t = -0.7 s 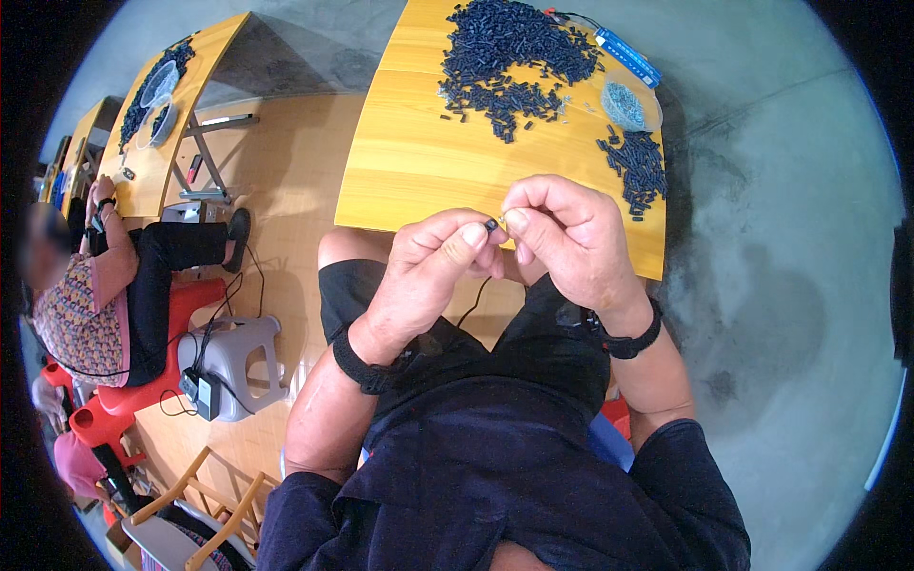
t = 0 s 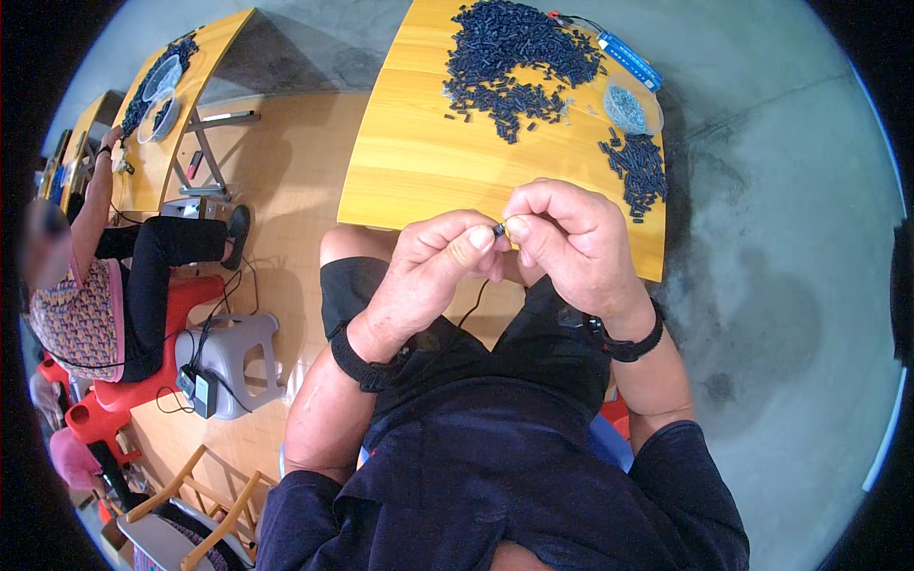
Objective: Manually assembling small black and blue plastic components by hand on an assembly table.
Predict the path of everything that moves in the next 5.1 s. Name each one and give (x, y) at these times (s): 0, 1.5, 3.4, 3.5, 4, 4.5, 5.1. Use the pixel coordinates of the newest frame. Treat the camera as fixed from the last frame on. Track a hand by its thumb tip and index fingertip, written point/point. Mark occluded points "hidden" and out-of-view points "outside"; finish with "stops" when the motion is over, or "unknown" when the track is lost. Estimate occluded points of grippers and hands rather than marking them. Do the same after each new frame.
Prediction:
small black cylindrical plastic housing: (498, 230) (497, 226) (514, 250) (516, 253) (513, 253) (511, 254) (497, 258)
tiny light blue plastic insert: (504, 227) hidden (522, 249) (522, 252) (520, 252) hidden hidden
left hand: (484, 235)/(503, 245) (481, 224)/(505, 243) (512, 260)/(517, 239) (513, 263)/(518, 245) (519, 262)/(516, 249) (509, 264)/(507, 248) (498, 267)/(503, 251)
right hand: (518, 218)/(512, 224) (513, 229)/(506, 223) (527, 258)/(526, 249) (526, 261)/(526, 252) (532, 254)/(522, 248) (523, 251)/(517, 254) (509, 254)/(506, 258)

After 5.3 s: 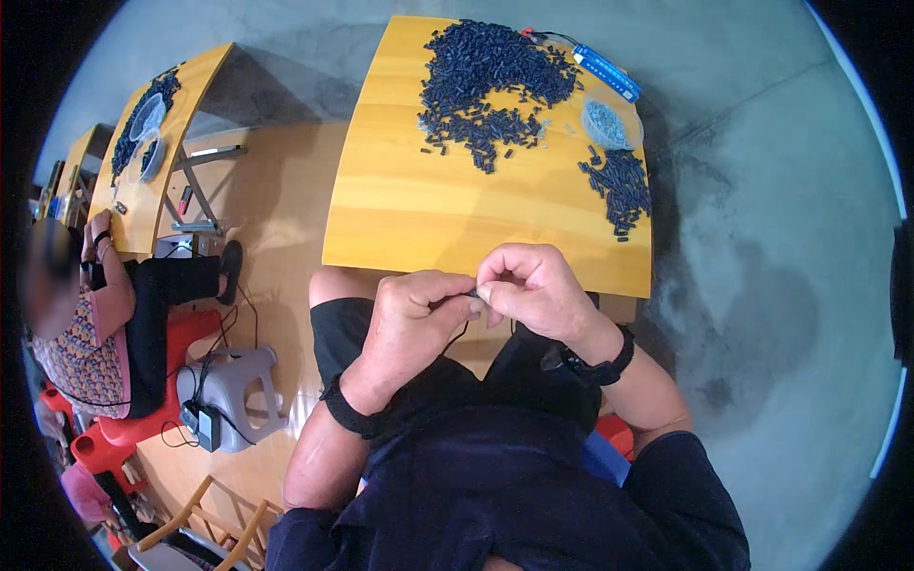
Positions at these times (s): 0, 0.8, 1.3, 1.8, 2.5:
small black cylindrical plastic housing: (473, 293) (469, 292) (472, 274) (479, 240) (479, 261)
tiny light blue plastic insert: hidden (473, 292) (476, 273) (484, 241) (485, 259)
small narrow black plastic piece: hidden hidden hidden (517, 177) (517, 235)
left hand: (476, 304)/(479, 288) (469, 301)/(470, 292) (470, 285)/(470, 274) (483, 255)/(483, 238) (485, 275)/(484, 257)
right hand: (485, 288)/(482, 293) (494, 176)/(497, 164) (501, 170)/(503, 169) (528, 178)/(517, 175) (534, 235)/(518, 228)

